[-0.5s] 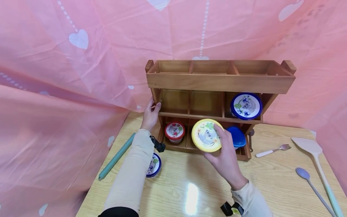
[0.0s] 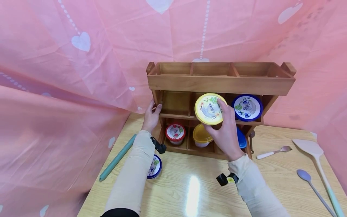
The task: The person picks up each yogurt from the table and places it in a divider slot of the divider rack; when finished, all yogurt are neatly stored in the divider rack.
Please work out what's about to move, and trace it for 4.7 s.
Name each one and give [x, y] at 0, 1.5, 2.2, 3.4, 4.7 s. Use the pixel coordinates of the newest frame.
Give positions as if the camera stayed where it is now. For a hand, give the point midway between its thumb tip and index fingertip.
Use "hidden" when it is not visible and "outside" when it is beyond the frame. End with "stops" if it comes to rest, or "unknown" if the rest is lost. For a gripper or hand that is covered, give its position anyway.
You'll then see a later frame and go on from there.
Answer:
right hand: [216, 112] [211, 109] [209, 119] [181, 167] [161, 166]

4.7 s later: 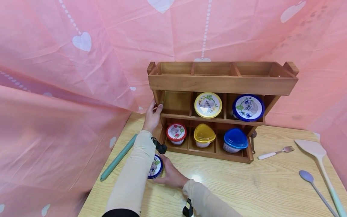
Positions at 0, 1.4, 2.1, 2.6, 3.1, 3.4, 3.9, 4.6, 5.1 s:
yogurt cup with round blue lid: [155, 167] [176, 170] [185, 157] [184, 139] [176, 114] [174, 107] [172, 100] [171, 102] [172, 103]
right hand: [162, 165] [183, 169] [194, 157] [193, 140] [184, 115] [183, 109] [181, 99] [180, 102] [182, 105]

